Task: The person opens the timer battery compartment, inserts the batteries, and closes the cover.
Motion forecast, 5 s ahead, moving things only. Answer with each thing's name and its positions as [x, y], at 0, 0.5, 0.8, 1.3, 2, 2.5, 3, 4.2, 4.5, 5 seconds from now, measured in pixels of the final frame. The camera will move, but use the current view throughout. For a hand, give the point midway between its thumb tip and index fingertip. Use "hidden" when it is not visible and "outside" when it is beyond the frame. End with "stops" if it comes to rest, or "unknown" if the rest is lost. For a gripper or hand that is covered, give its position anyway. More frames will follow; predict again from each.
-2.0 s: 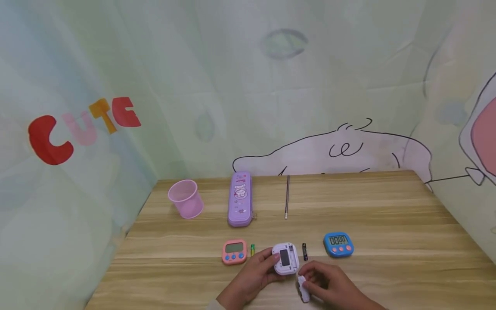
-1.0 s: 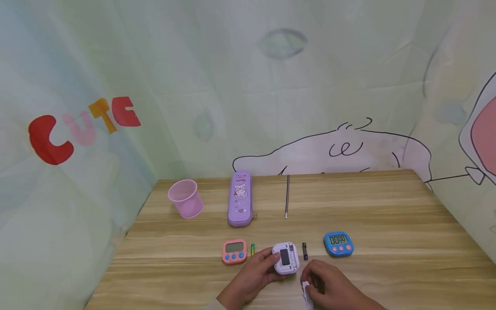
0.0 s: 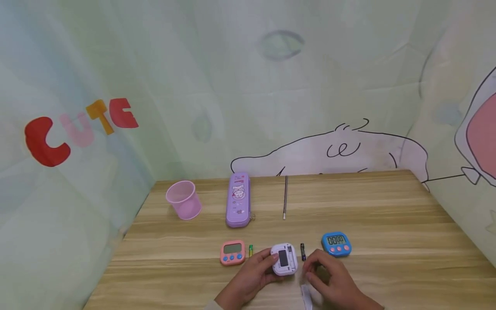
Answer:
black battery: [303, 251] [303, 251] [303, 251] [303, 251] [302, 252] [302, 252] [298, 255] [294, 261] stops
right hand: [295, 267] [296, 242] [293, 244] [291, 248] [290, 249] [290, 248] [287, 252] [284, 257] stops

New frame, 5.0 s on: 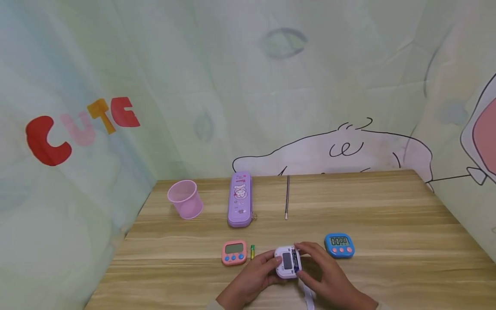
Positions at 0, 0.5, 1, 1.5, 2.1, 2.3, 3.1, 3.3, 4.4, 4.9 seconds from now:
left hand: [275, 253] [275, 253] [275, 254] [275, 255] [276, 256] [277, 257] [279, 260] [280, 262] [275, 254] [275, 253]
right hand: [286, 255] [285, 256] [285, 256] [285, 257] [285, 259] [285, 259] [286, 262] [288, 263] [287, 259] [291, 272]

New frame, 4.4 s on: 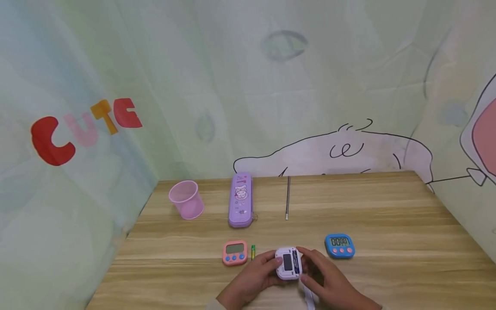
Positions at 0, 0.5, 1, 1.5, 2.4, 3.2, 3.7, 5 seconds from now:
white battery cover: [309, 299] [309, 299] [309, 299] [310, 296] [310, 283] [313, 270] [304, 260] [298, 262]
right hand: [288, 259] [291, 272] [294, 287] [296, 291] [297, 279] [301, 263] [295, 252] [287, 252]

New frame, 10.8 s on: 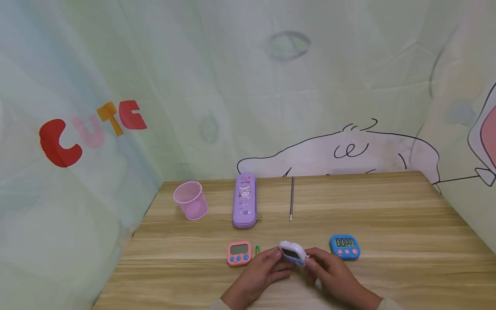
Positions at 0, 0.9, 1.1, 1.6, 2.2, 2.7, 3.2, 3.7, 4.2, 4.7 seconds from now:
left hand: [276, 248] [277, 249] [277, 250] [278, 252] [269, 253] [243, 247] [233, 250] stops
right hand: [292, 256] [293, 250] [292, 250] [290, 251] [283, 249] stops

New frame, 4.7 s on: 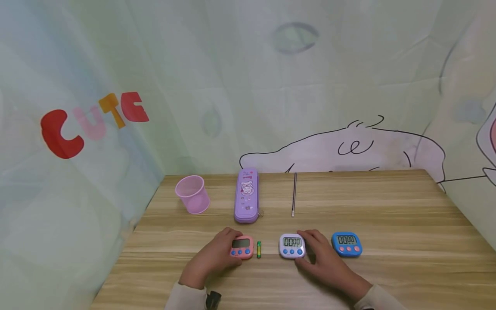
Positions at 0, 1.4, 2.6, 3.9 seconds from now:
pink digital timer: [242, 247] [249, 243] [285, 251] [289, 260]
left hand: [234, 247] [241, 242] [273, 240] [281, 254]
right hand: [286, 243] [289, 240] [287, 241] [279, 260]

